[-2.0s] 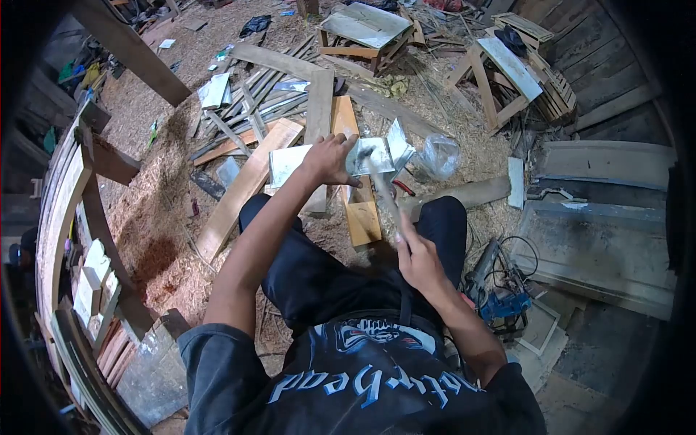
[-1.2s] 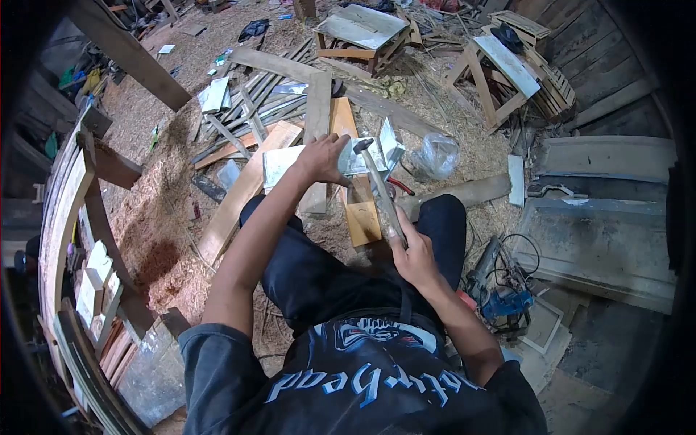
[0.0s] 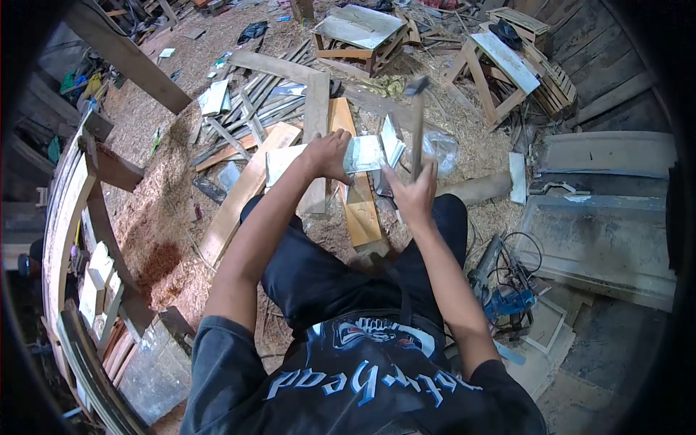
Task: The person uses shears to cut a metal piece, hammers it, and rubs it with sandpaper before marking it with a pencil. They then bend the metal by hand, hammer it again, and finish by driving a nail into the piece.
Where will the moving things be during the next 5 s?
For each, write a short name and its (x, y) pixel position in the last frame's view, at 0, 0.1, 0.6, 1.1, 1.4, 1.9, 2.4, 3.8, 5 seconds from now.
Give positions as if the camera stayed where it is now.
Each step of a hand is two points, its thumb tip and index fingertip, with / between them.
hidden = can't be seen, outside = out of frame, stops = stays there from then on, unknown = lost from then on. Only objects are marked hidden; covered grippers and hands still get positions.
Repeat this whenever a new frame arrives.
wooden-handled hammer: (416, 147) (421, 135) (413, 130) (408, 128) (406, 127) (410, 128) stops
grey metal wedge block: (344, 191) (344, 191) (344, 191) (344, 191) (344, 191) (344, 191) (360, 184) (359, 184) (357, 195)
left hand: (349, 185)/(343, 144) (347, 184)/(343, 144) (349, 183)/(340, 144) (349, 183)/(342, 143) (346, 183)/(345, 140) (351, 183)/(362, 135) (364, 183)/(354, 173) (365, 178)/(352, 171) (360, 185)/(364, 138)
right hand: (389, 164)/(410, 161) (389, 150)/(410, 150) (391, 151)/(406, 150) (390, 150)/(401, 146) (389, 150)/(401, 145) (393, 150)/(404, 145) stops

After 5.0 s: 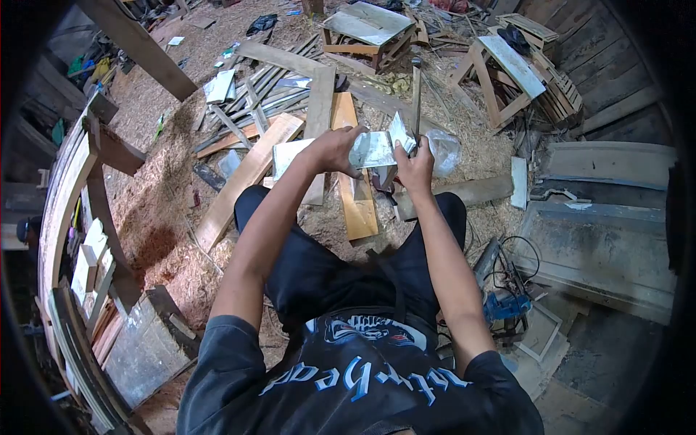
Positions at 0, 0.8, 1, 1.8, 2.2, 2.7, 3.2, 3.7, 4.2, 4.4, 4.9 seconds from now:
wooden-handled hammer: (415, 122) (421, 122) (420, 124) (426, 129) (401, 187) (411, 181) (408, 186) (407, 190) (396, 198) (402, 191) (399, 191)
right hand: (398, 142)/(407, 139) (402, 140)/(413, 138) (402, 144)/(412, 140) (409, 150)/(420, 150) (411, 220)/(412, 207) (416, 227)/(422, 204) stops

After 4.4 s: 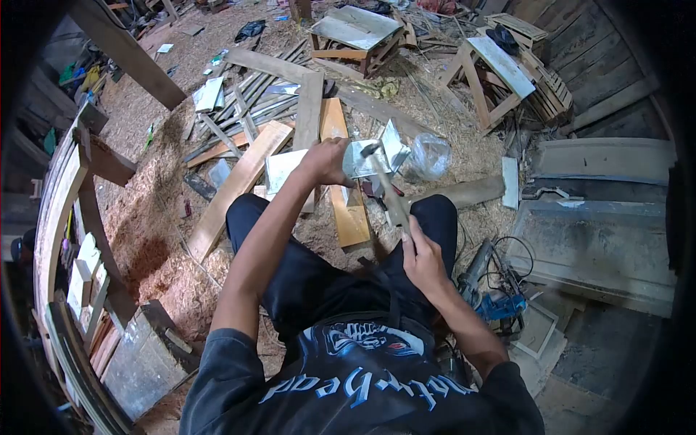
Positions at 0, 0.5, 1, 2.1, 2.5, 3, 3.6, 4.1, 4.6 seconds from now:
wooden-handled hammer: (393, 198) (390, 199) (396, 197) (397, 193) (418, 138) (406, 136) (406, 137) (389, 204) (391, 201)
left hand: (349, 184)/(347, 146) (350, 186)/(347, 143) (351, 184)/(348, 145) (351, 190)/(345, 142) (351, 187)/(345, 143) (350, 180)/(344, 149) (346, 186)/(332, 139) (332, 183)/(332, 142) (333, 180)/(333, 142)
right hand: (405, 238)/(409, 217) (406, 236)/(410, 215) (410, 237)/(415, 217) (391, 222)/(402, 225) (387, 159)/(407, 154) (386, 156)/(393, 154) (387, 155)/(396, 150) (397, 232)/(400, 233) (400, 234)/(405, 233)

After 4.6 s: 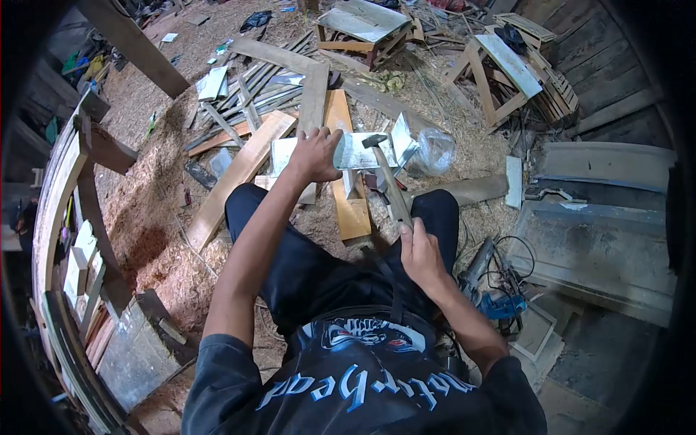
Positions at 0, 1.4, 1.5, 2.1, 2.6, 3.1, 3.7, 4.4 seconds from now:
wooden-handled hammer: (395, 194) (392, 193) (414, 186) (396, 207) (391, 208) (384, 209) (383, 189) (384, 175)
bent sheet metal piece: (345, 151) (347, 151) (345, 150) (344, 149) (343, 149) (341, 149) (337, 136) (334, 127)
left hand: (336, 171)/(337, 133) (335, 170)/(336, 137) (335, 176)/(337, 137) (335, 172)/(335, 134) (336, 172)/(331, 134) (334, 169)/(328, 137) (324, 150)/(337, 119) (320, 143)/(331, 111)
right hand: (403, 228)/(408, 228) (404, 225)/(410, 220) (404, 227)/(409, 220) (398, 236)/(397, 239) (392, 226)/(381, 243) (385, 227)/(378, 242) (390, 217)/(395, 218) (384, 200)/(383, 197)

